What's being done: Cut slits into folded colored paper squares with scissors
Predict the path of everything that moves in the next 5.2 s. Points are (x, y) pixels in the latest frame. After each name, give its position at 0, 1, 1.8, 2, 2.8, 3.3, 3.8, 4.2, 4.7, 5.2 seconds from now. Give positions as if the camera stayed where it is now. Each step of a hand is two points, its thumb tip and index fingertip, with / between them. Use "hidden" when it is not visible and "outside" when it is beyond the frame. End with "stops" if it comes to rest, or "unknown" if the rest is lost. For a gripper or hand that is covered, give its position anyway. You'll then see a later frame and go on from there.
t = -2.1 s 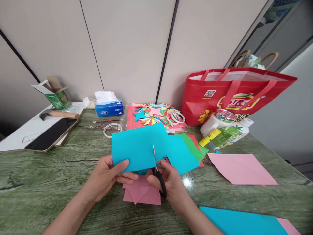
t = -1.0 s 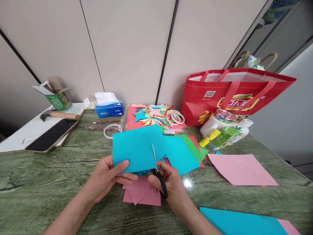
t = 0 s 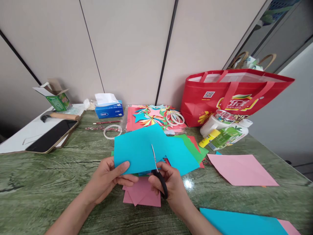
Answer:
black-handled scissors: (157, 172) (157, 172) (172, 161) (170, 163) (159, 172) (159, 174) (160, 174) (160, 173) (170, 163) (197, 152)
turquoise paper piece: (135, 151) (135, 152) (129, 149) (129, 149) (135, 156) (135, 155) (137, 156) (137, 156) (136, 154) (178, 139)
left hand: (132, 165)/(131, 167) (131, 166)/(132, 167) (128, 161)/(130, 165) (129, 163)/(130, 166) (133, 166)/(136, 172) (133, 166)/(135, 170) (133, 168)/(136, 173) (135, 169)/(138, 173) (135, 167)/(137, 170) (129, 158)/(132, 151)
right hand: (145, 181)/(152, 174) (146, 186)/(153, 173) (163, 159)/(165, 155) (159, 162)/(162, 157) (146, 185)/(150, 171) (147, 193)/(150, 171) (149, 188)/(150, 172) (145, 186)/(153, 176) (160, 163)/(161, 159) (189, 147)/(198, 143)

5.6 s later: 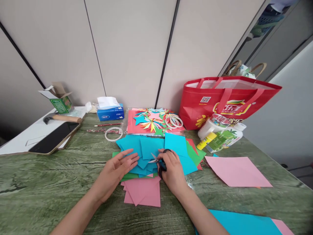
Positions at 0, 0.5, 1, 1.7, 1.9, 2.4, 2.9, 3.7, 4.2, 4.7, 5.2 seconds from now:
black-handled scissors: (159, 162) (164, 159) (160, 159) (172, 164) (174, 163) (173, 165) (160, 169) (154, 180) stops
turquoise paper square: (152, 147) (152, 147) (154, 147) (139, 161) (138, 160) (140, 155) (124, 143) (127, 147) stops
left hand: (132, 158)/(134, 149) (131, 158)/(134, 150) (132, 160)/(136, 150) (135, 164)/(134, 170) (133, 163)/(133, 166) (137, 166)/(138, 178) (122, 154)/(117, 169) (124, 157)/(116, 170) stops
right hand: (163, 164)/(157, 161) (173, 167)/(162, 159) (168, 164)/(158, 157) (159, 164)/(165, 161) (162, 161)/(169, 157) (159, 165)/(167, 159) (148, 176)/(152, 165) (144, 187)/(142, 174) (144, 187)/(142, 175) (143, 186)/(144, 178) (142, 186)/(145, 180)

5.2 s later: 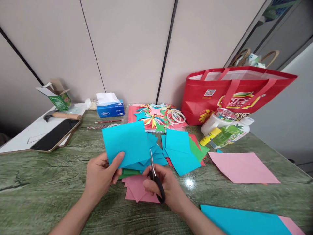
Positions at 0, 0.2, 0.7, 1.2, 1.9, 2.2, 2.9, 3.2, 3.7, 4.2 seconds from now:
black-handled scissors: (155, 176) (155, 176) (156, 175) (156, 175) (158, 174) (158, 174) (164, 169) (166, 169) (199, 154) (207, 159)
turquoise paper square: (126, 144) (126, 144) (131, 148) (131, 148) (135, 151) (135, 151) (134, 150) (134, 149) (180, 134) (182, 139)
left hand: (123, 155)/(116, 170) (123, 155)/(116, 170) (126, 158)/(118, 172) (126, 158)/(119, 173) (129, 160)/(122, 174) (129, 160)/(122, 176) (128, 160)/(122, 174) (128, 159)/(122, 173) (134, 163)/(136, 147) (134, 165)/(133, 151)
right hand: (142, 183)/(145, 178) (143, 183)/(145, 178) (143, 186)/(145, 173) (143, 180)/(146, 176) (144, 183)/(147, 175) (145, 183)/(147, 176) (152, 168)/(156, 169) (152, 169)/(157, 162) (190, 147)/(194, 145) (193, 149)/(205, 146)

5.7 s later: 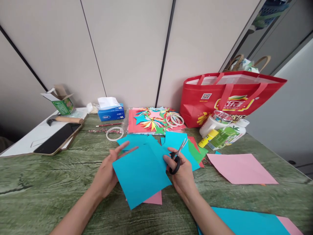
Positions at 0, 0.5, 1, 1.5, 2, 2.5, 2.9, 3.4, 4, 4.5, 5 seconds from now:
black-handled scissors: (177, 157) (188, 156) (190, 155) (187, 154) (187, 154) (186, 153) (166, 167) (153, 179) stops
long turquoise paper strip: (143, 174) (151, 154) (149, 150) (146, 155) (144, 156) (144, 155) (125, 133) (135, 141) (139, 145) stops
left hand: (116, 148)/(128, 143) (132, 158)/(133, 157) (125, 152)/(125, 147) (130, 161)/(133, 165) (124, 155)/(128, 156) (126, 155)/(124, 162) (110, 144)/(109, 147) (118, 152)/(116, 159) (124, 154)/(122, 162) stops
right hand: (165, 155)/(169, 150) (177, 151)/(183, 149) (179, 150)/(186, 149) (176, 150)/(181, 146) (174, 151)/(181, 146) (174, 150)/(180, 147) (156, 169)/(155, 158) (145, 190)/(142, 176) (146, 187)/(144, 174) stops

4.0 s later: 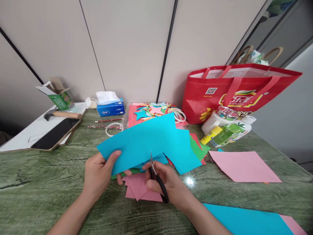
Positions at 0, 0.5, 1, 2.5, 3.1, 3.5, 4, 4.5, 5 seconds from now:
left hand: (123, 152)/(120, 160) (123, 152)/(121, 161) (123, 153)/(120, 162) (121, 153)/(119, 165) (121, 152)/(119, 169) (120, 152)/(118, 169) (119, 152)/(118, 170) (120, 153)/(118, 170) (123, 155)/(120, 171)
right hand: (146, 186)/(144, 172) (147, 187)/(144, 172) (146, 186)/(144, 172) (146, 188)/(144, 173) (146, 186)/(145, 174) (146, 186)/(147, 175) (145, 186)/(147, 177) (145, 184)/(147, 177) (145, 184)/(145, 173)

